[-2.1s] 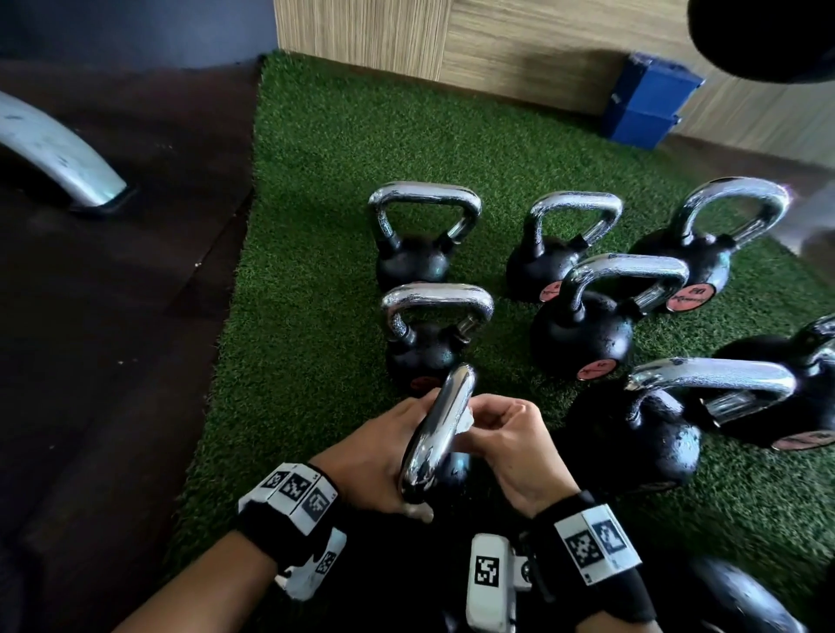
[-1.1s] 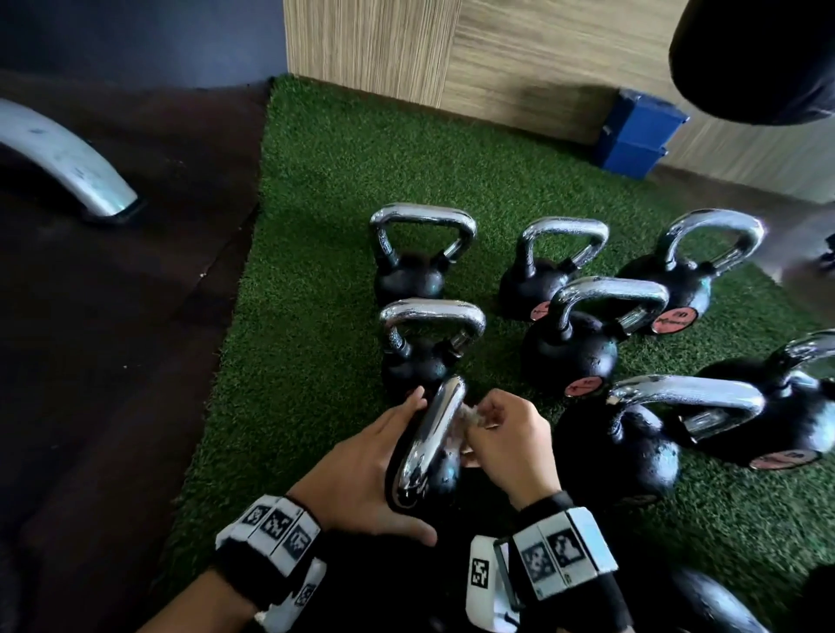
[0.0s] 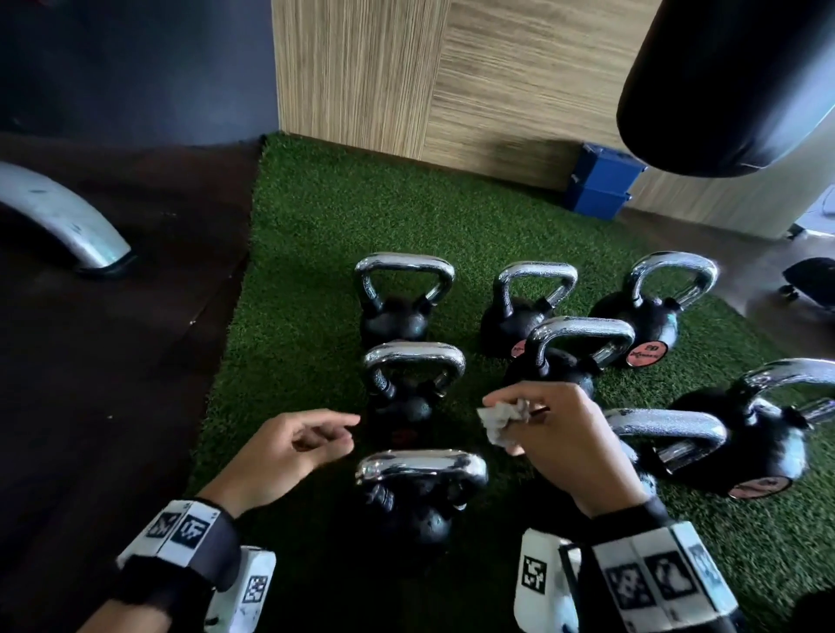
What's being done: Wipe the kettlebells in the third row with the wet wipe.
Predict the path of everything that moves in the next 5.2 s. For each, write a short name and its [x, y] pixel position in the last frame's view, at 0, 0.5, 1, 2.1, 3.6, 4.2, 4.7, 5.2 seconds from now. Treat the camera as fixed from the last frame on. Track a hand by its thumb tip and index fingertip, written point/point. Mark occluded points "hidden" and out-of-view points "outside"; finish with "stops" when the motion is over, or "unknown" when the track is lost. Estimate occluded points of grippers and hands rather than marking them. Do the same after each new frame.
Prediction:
white wet wipe: [502, 420] [457, 332] [433, 338] [465, 378] [413, 324] [415, 343] [369, 356] [364, 393]
black kettlebell with chrome handle: [410, 390] [403, 375] [403, 377] [410, 381] [416, 354] [417, 386] stops
left hand: [355, 449]/[362, 419] [405, 417]/[397, 384] [420, 408]/[410, 379] [420, 405]/[412, 379] [408, 322]/[414, 307] [407, 340]/[416, 339] [357, 360]/[370, 339] [358, 392]/[369, 393]
right hand: [503, 437]/[482, 402] [448, 339]/[448, 305] [426, 343]/[421, 321] [468, 364]/[457, 362] [479, 344]/[455, 323] [426, 390]/[433, 386] stops

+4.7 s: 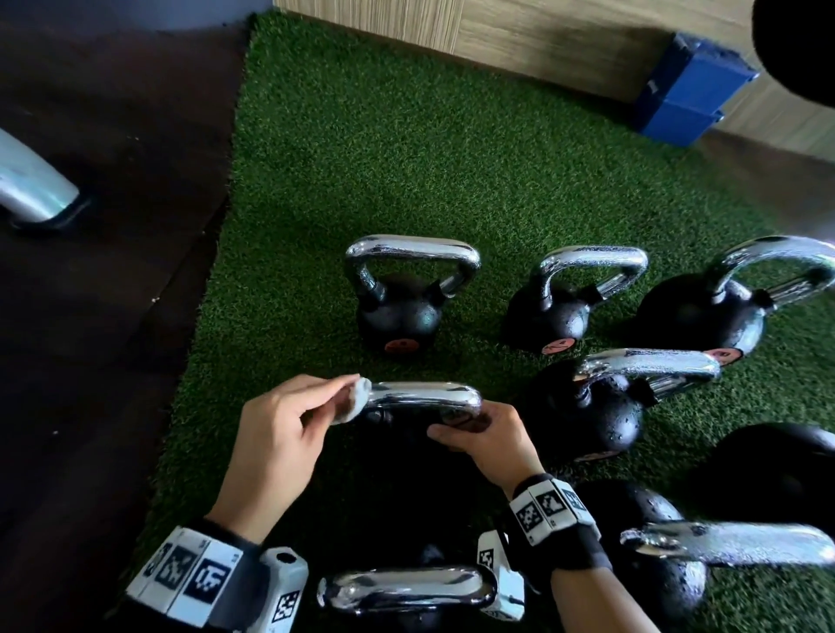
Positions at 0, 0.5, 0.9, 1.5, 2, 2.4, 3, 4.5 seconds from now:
white wet wipe: [354, 399] [352, 427] [357, 421] [411, 382] [413, 365] [412, 422] [409, 469] [458, 363]
black kettlebell with chrome handle: [411, 431] [409, 431] [412, 429] [427, 419] [427, 415] [431, 417] [426, 419] [433, 416]
left hand: [339, 404]/[356, 376] [344, 424]/[357, 431] [358, 420]/[368, 431] [413, 374]/[412, 367] [415, 355]/[418, 342] [419, 412]/[417, 402] [418, 462]/[421, 451] [462, 462]/[410, 356]
right hand: [428, 433]/[440, 419] [430, 432]/[440, 414] [433, 444]/[454, 435] [425, 421]/[426, 398] [416, 419]/[427, 396] [418, 424]/[422, 395] [416, 422]/[425, 403] [455, 372]/[456, 354]

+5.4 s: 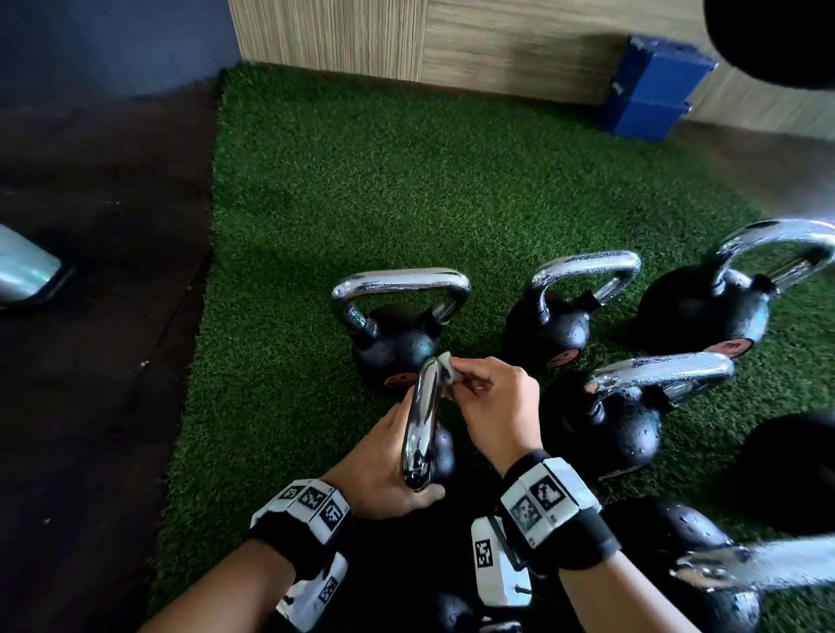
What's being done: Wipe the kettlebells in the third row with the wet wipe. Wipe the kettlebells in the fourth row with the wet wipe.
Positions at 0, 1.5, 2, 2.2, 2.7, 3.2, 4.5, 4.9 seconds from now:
white wet wipe: [447, 371] [428, 502] [441, 458] [446, 441] [418, 413] [417, 406] [505, 392] [482, 263]
black kettlebell with chrome handle: [424, 439] [424, 457] [428, 452] [424, 454] [427, 456] [431, 456] [420, 462] [420, 462]
left hand: [443, 490]/[432, 383] [440, 502]/[438, 408] [436, 505]/[433, 400] [437, 509]/[429, 404] [437, 508]/[438, 407] [439, 506]/[432, 408] [368, 402]/[339, 332] [409, 334]/[392, 307]
right hand: [452, 382]/[448, 361] [438, 490]/[419, 488] [435, 445]/[427, 439] [434, 456]/[438, 448] [428, 415]/[449, 412] [441, 413]/[450, 423] [505, 389]/[491, 357] [483, 271]/[479, 253]

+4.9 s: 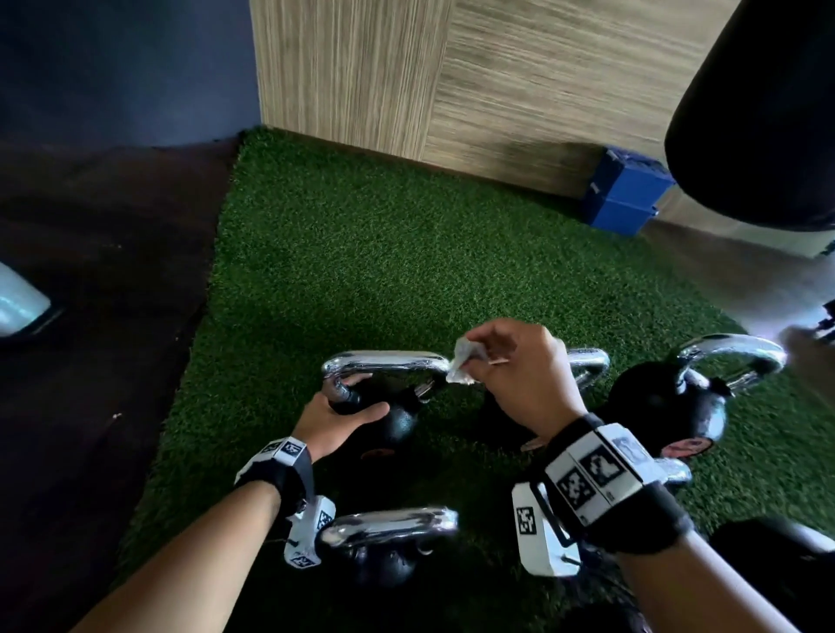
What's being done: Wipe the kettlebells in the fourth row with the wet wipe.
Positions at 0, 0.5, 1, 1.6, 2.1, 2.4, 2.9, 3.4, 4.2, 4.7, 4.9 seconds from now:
white wet wipe: [465, 359] [394, 353] [405, 360] [449, 373] [433, 408] [447, 421] [386, 359] [405, 361] [324, 367] [335, 406] [335, 404]
left hand: [389, 411]/[376, 381] [385, 408]/[375, 382] [387, 406]/[377, 382] [382, 406]/[370, 380] [382, 415]/[357, 396] [293, 391]/[307, 377] [380, 338]/[393, 340] [407, 355]/[407, 354] [317, 366]/[324, 350] [333, 401]/[340, 392] [338, 402]/[340, 393]
right hand: [465, 366]/[463, 349] [390, 336]/[387, 341] [413, 357]/[410, 350] [457, 371]/[453, 383] [443, 419]/[439, 413] [453, 423]/[455, 414] [391, 343]/[412, 328] [405, 403]/[419, 390] [402, 408]/[415, 394] stops

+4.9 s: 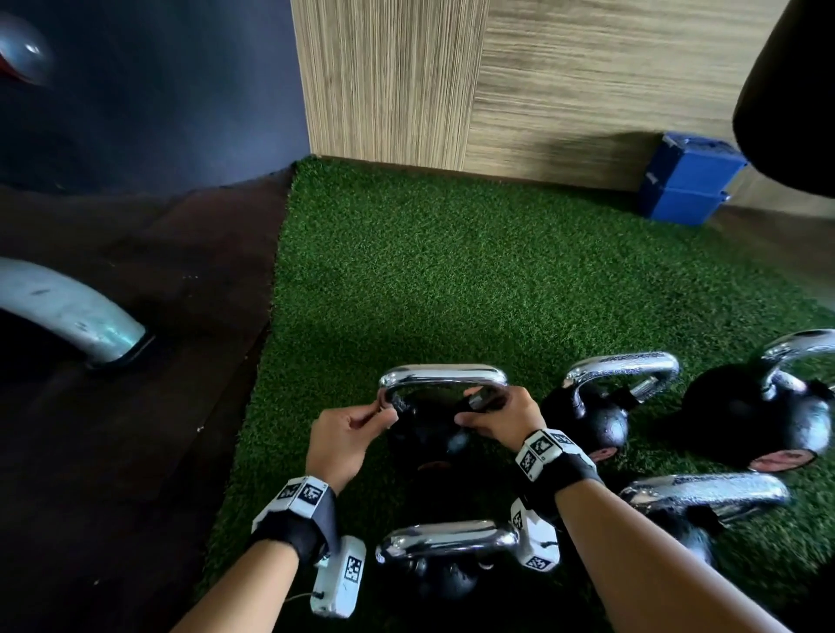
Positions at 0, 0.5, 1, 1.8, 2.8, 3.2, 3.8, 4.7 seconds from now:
white wet wipe: [389, 415] hidden hidden [441, 344] [426, 446] [441, 364] [490, 361] [456, 357]
left hand: [392, 413]/[393, 404] [429, 367]/[422, 367] [433, 373]/[428, 365] [440, 350]/[441, 340] [423, 455]/[427, 443] [431, 372]/[434, 357] [418, 480]/[424, 380] [452, 469]/[441, 391]
right hand: [452, 421]/[465, 403] [471, 451]/[461, 442] [438, 423]/[441, 417] [435, 427]/[442, 417] [435, 424]/[443, 409] [453, 361]/[450, 347] [483, 355]/[489, 354] [453, 344]/[454, 340]

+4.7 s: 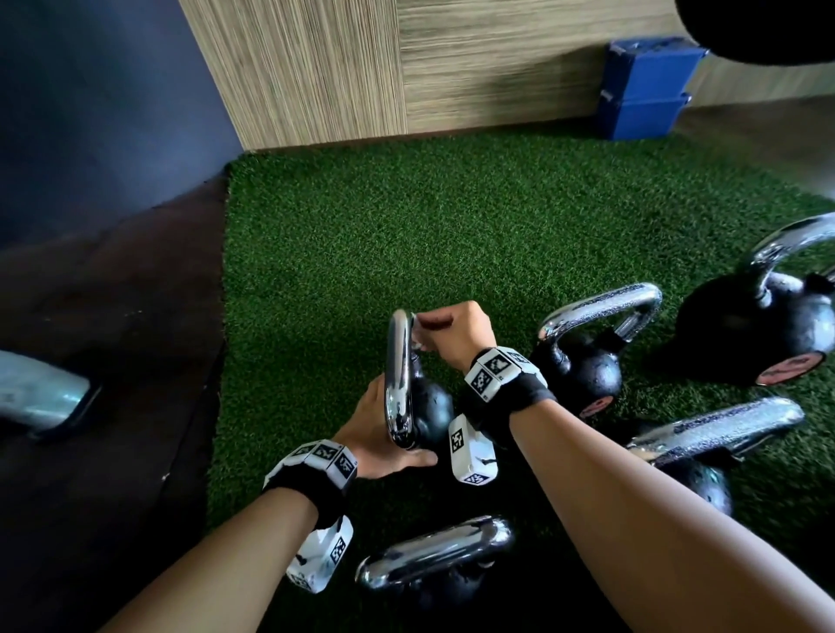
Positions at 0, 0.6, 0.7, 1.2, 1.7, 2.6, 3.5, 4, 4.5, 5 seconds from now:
white wet wipe: [417, 339] [403, 364] [405, 365] [404, 412] [395, 403] [381, 388] [419, 332] [392, 355] hidden hidden
black kettlebell with chrome handle: [411, 395] [408, 393] [409, 393] [400, 380] [409, 394] [408, 397] [418, 396] [414, 393] [409, 393] [412, 403]
left hand: [439, 460]/[414, 378] [430, 449]/[418, 373] [430, 449]/[418, 368] [423, 443]/[422, 410] [428, 458]/[435, 401] [432, 461]/[411, 370] [429, 463]/[400, 373] [433, 462]/[410, 372] [430, 450]/[405, 364] [355, 392]/[408, 331]
right hand: [411, 326]/[412, 320] [404, 371]/[401, 353] [407, 377]/[407, 356] [413, 422]/[409, 399] [419, 418]/[402, 416] [408, 395]/[387, 384] [409, 342]/[418, 334] [408, 350]/[417, 357] [429, 323]/[387, 313] [456, 350]/[451, 348]

